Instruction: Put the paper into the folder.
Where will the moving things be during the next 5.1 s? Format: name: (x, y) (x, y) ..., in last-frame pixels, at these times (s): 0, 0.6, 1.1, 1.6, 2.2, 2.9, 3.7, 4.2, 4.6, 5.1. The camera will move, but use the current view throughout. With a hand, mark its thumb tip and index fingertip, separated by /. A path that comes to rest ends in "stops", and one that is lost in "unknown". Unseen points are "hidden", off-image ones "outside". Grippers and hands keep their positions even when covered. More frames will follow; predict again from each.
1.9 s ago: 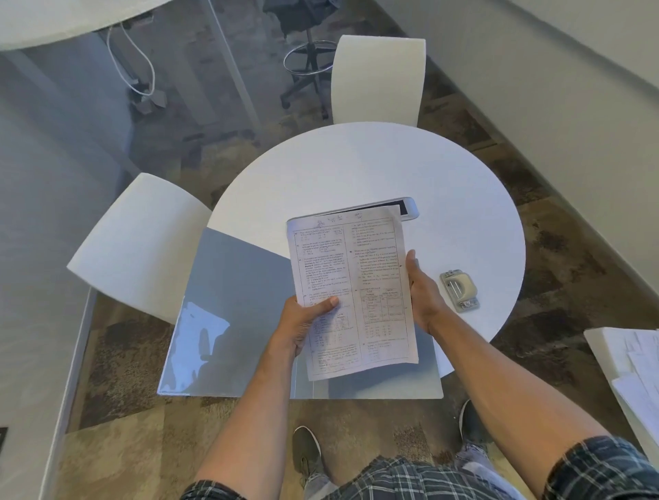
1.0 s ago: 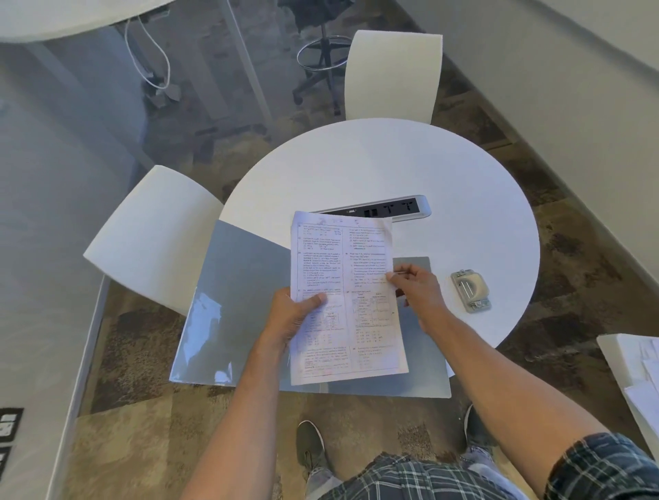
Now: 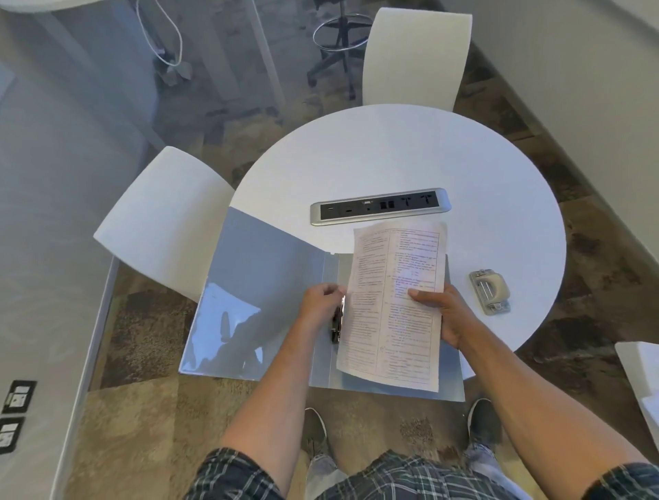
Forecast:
stack of printed paper sheets: (392, 304) (386, 313) (386, 317) (391, 319) (393, 322) (392, 324) (391, 328) (392, 327) (395, 320) (391, 320)
left hand: (343, 290)/(344, 294) (342, 292)/(341, 295) (344, 289)/(337, 297) (350, 291)/(344, 297) (345, 296)/(346, 297) (347, 322)/(343, 329) (343, 326)/(339, 335) (346, 332)/(341, 336) (346, 333)/(341, 332) (351, 328)/(341, 322)
right hand: (407, 296)/(404, 278) (407, 309)/(406, 294) (405, 306)/(408, 303) (410, 308)/(414, 302) (413, 310)/(416, 305) (411, 311)/(415, 304) (414, 311)/(417, 307) (414, 309)/(417, 305) (416, 301)/(418, 300) (385, 316)/(391, 292)

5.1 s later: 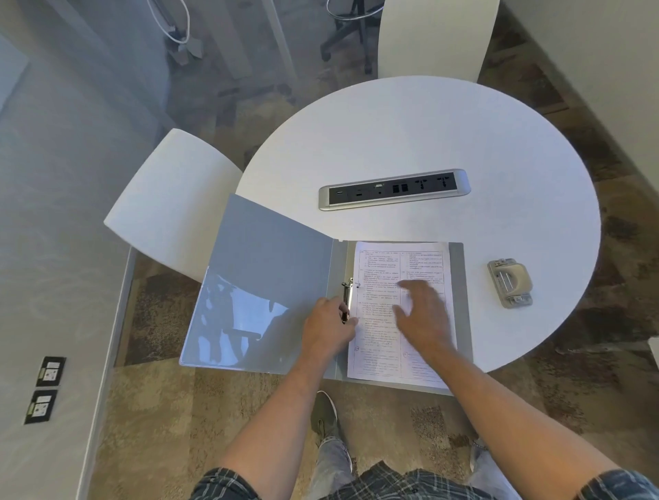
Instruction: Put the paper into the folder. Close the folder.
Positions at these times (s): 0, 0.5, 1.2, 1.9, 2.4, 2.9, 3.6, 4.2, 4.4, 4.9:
stack of printed paper sheets: (401, 311) (401, 309) (403, 311) (403, 311) (403, 312) (390, 315) (388, 316) (354, 316) (353, 315) (329, 315)
left hand: (358, 319)/(347, 313) (339, 330)/(341, 322) (341, 336)/(345, 326) (352, 329)/(350, 321) (350, 334)/(363, 334) (385, 300)/(388, 299) (388, 300)/(395, 306) (253, 289)/(260, 284) (255, 304)/(260, 293) (347, 288)/(331, 275)
right hand: (394, 307)/(401, 283) (368, 350)/(357, 311) (351, 355)/(355, 312) (414, 318)/(437, 301) (428, 322)/(458, 318) (426, 283)/(415, 299) (393, 302)/(404, 292) (435, 292)/(433, 305) (432, 291)/(430, 302) (357, 285)/(359, 297)

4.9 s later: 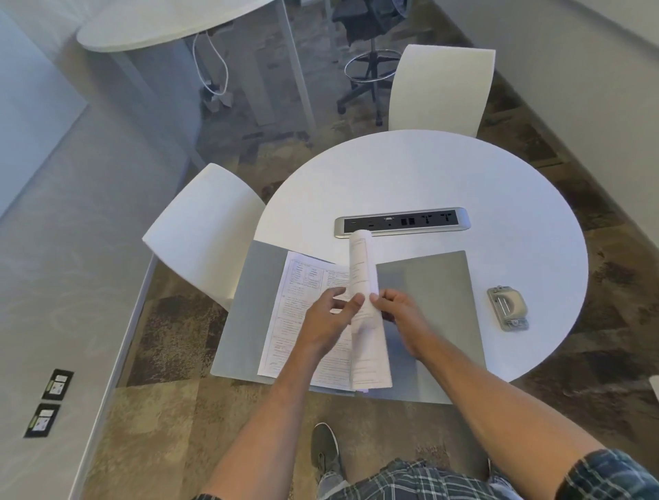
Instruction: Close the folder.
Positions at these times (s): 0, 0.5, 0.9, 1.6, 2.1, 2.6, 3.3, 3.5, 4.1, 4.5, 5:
stack of printed paper sheets: (345, 322) (326, 321) (322, 322) (322, 328) (320, 328) (319, 324) (322, 318) (334, 318) (406, 330) (416, 333) (414, 333)
left hand: (363, 294)/(347, 289) (302, 313)/(311, 309) (290, 319)/(287, 310) (304, 325)/(275, 325) (305, 330)/(288, 342) (297, 324)/(283, 334) (302, 309)/(291, 314) (329, 308)/(316, 309) (410, 331)/(406, 331) (373, 335)/(364, 330) (369, 345)/(367, 335)
right hand: (370, 298)/(371, 308) (344, 323)/(340, 308) (351, 344)/(346, 322) (360, 362)/(348, 315) (357, 365)/(350, 314) (357, 363)/(351, 318) (346, 344)/(351, 317) (356, 309)/(357, 305) (413, 305)/(410, 301) (441, 315)/(444, 312) (380, 345)/(380, 302)

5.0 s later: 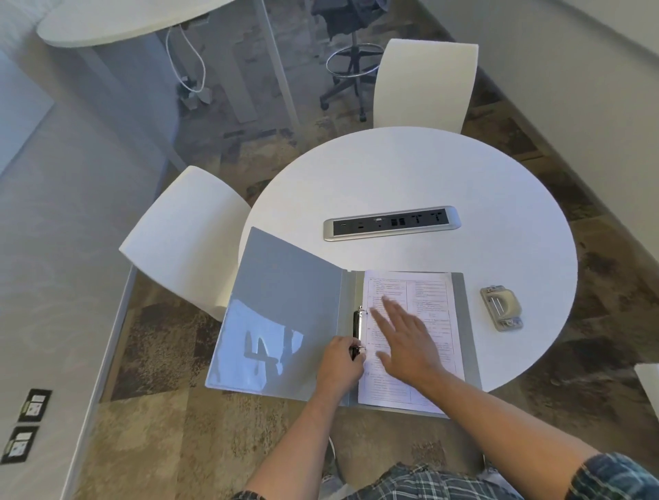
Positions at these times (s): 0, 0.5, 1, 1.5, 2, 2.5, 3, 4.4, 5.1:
left hand: (364, 352)/(362, 342) (361, 345)/(360, 338) (358, 332)/(353, 336) (356, 339)/(353, 340) (357, 326)/(357, 332) (361, 336)/(363, 342) (360, 342)/(361, 344) (360, 343)/(358, 346) (276, 292)/(219, 271)
right hand: (376, 352)/(374, 308) (389, 382)/(368, 328) (390, 381)/(366, 330) (390, 381)/(366, 328) (390, 382)/(367, 322) (372, 370)/(365, 326) (370, 353)/(368, 328) (365, 345)/(373, 303) (363, 345)/(374, 305)

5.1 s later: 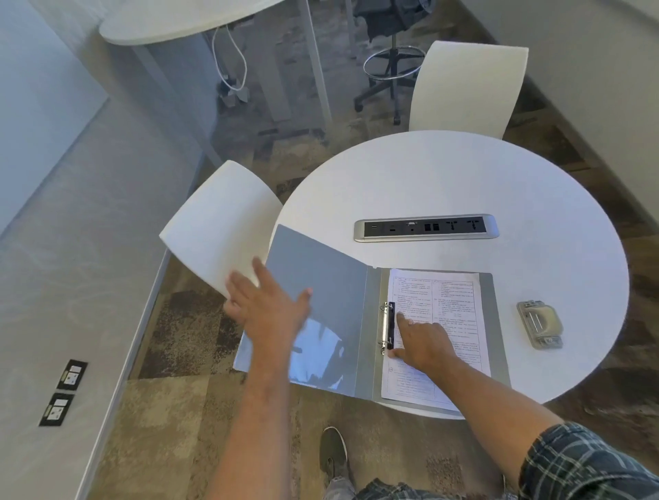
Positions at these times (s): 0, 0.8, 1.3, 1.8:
gray ring binder folder: (371, 331) (438, 319) (433, 323) (429, 326)
left hand: (308, 287)/(255, 262) (446, 380)/(436, 331) (421, 403)/(421, 332) (408, 396)/(406, 329)
right hand: (389, 349)/(402, 310) (503, 276)/(474, 303) (474, 345)/(486, 324) (459, 360)/(464, 321)

